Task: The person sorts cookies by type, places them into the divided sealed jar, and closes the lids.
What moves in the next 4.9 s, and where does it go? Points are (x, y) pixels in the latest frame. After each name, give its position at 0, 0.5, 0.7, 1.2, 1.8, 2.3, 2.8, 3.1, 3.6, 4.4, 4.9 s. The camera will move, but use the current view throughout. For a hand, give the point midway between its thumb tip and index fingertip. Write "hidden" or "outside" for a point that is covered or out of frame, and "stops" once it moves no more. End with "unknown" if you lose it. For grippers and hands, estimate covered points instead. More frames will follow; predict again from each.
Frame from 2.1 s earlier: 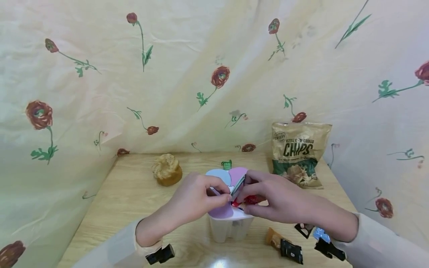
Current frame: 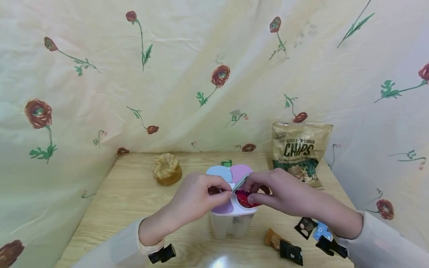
left hand: (238, 195) (239, 195) (238, 195) (237, 196) (237, 195) (238, 196) (238, 197) (229, 180) (220, 178) stops
right hand: (252, 198) (251, 205) (256, 206) (252, 205) (251, 206) (262, 173) (255, 177) (257, 180) (265, 195) (261, 201) (255, 199)

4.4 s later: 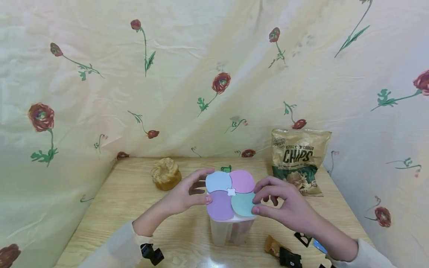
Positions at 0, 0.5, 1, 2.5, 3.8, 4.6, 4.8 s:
clear divided jar with pastel flip lids: (231, 210) (231, 209) (231, 210) (233, 210) (228, 200) (231, 201) (231, 201)
left hand: (220, 183) (221, 183) (221, 183) (210, 181) (200, 202) (206, 205) (205, 195)
right hand: (261, 206) (255, 204) (260, 200) (269, 233) (260, 205) (260, 198) (266, 194)

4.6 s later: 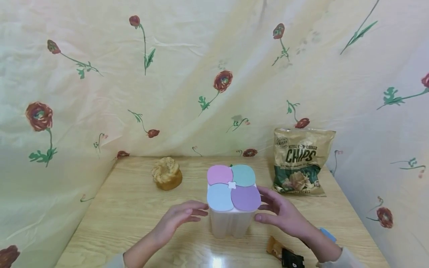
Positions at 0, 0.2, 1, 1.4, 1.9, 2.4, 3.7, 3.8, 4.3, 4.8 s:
left hand: (206, 207) (205, 196) (225, 184) (225, 184) (225, 184) (226, 186) (241, 189) stops
right hand: (262, 199) (268, 196) (261, 201) (259, 202) (261, 201) (263, 197) (254, 174) (254, 175) (276, 181) (297, 207)

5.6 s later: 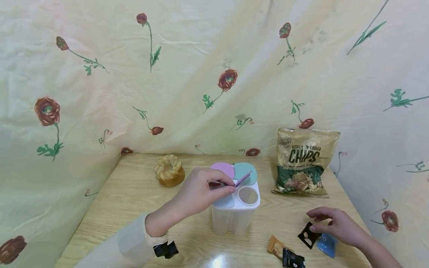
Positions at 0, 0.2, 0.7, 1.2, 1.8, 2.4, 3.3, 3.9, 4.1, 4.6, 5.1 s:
black cookie packet with pale cookie picture: (309, 235) (309, 235) (309, 234) (308, 231) (301, 215) (282, 185) (249, 189) (248, 196) hidden hidden hidden
right hand: (316, 220) (316, 222) (315, 226) (313, 223) (306, 209) (295, 182) (261, 186) (252, 196) (253, 196) (288, 188) (324, 203)

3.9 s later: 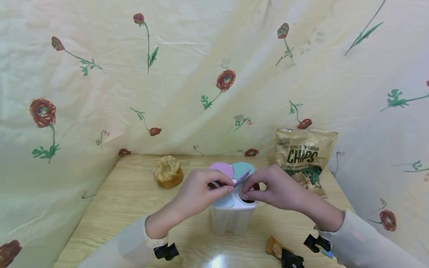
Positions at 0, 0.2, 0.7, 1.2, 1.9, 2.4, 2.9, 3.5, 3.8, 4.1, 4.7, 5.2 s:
blue cookie packet: (326, 249) (326, 249) (326, 249) (326, 249) (326, 249) (327, 245) (326, 245) (325, 241) (320, 226) (314, 208) (286, 189) (260, 191)
right hand: (251, 197) (252, 197) (287, 188) (322, 204) (334, 226) (331, 233) (330, 235) (330, 232) (326, 218) (321, 201) (292, 181) (269, 182)

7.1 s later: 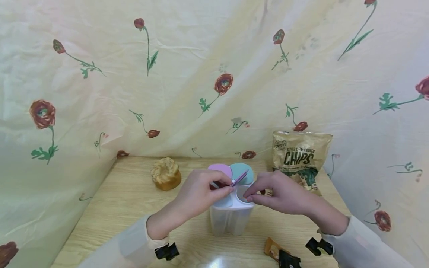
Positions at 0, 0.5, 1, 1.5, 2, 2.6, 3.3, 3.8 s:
orange cookie packet: (272, 249) (272, 249) (272, 249) (272, 249) (273, 248) (273, 249) (275, 246) (281, 215)
right hand: (253, 199) (270, 197) (286, 216) (285, 233) (281, 241) (278, 245) (280, 238) (285, 209)

